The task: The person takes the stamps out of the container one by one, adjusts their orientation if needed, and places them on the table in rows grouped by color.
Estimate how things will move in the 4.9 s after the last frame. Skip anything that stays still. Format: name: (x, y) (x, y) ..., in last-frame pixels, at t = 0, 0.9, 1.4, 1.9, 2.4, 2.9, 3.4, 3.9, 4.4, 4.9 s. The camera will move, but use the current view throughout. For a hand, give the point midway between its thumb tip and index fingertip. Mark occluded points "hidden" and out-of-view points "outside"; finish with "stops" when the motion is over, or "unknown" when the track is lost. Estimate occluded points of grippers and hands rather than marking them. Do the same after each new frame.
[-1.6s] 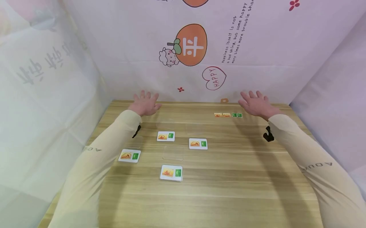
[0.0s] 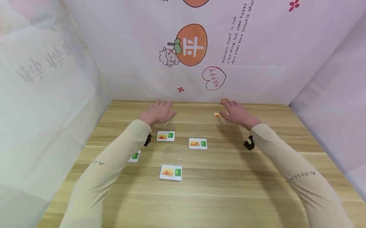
left hand: (178, 107) (186, 115) (187, 120) (191, 124) (192, 128) (193, 133) (195, 137) (196, 140) (197, 142) (195, 144)
right hand: (224, 107) (219, 109) (213, 113) (209, 118) (207, 124) (204, 129) (202, 136) (201, 138) (200, 140) (201, 141)

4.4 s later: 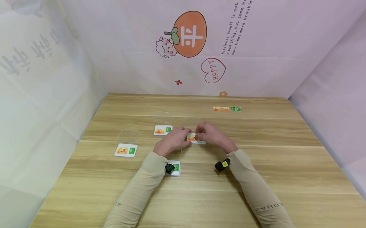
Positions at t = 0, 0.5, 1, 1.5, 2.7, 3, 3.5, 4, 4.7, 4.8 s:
orange stamp: (193, 137) (193, 137) (193, 137) (193, 137) (194, 138) (194, 137) (195, 136) (196, 132) (196, 127) (196, 126)
right hand: (199, 136) (200, 136) (200, 137) (199, 137) (201, 135) (201, 134) (203, 133) (204, 130) (204, 126) (205, 124)

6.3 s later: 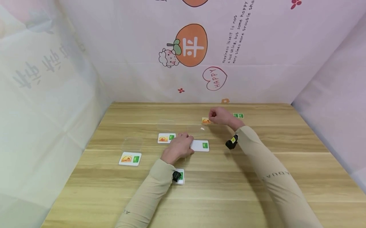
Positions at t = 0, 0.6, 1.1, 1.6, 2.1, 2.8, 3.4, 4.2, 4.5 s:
right hand: (214, 119) (217, 117) (217, 115) stops

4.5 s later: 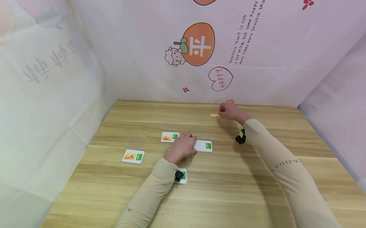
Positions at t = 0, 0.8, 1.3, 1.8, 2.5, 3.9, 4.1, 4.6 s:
right hand: (224, 114) (221, 120) (219, 124) (216, 128) (213, 132) (210, 142) stops

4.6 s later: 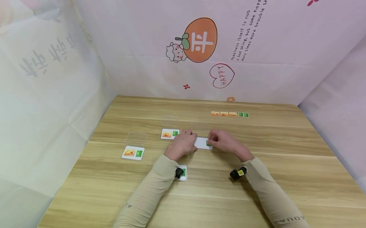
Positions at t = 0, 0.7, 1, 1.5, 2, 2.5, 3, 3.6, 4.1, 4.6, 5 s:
green stamp: (209, 143) (209, 143) (209, 143) (209, 143) (208, 143) (209, 140) (215, 135) (224, 132) (229, 129) (235, 127) (238, 125)
right hand: (212, 142) (212, 144) (212, 144) (213, 144) (212, 143) (214, 139) (220, 135) (228, 130) (234, 128) (240, 126) (244, 124)

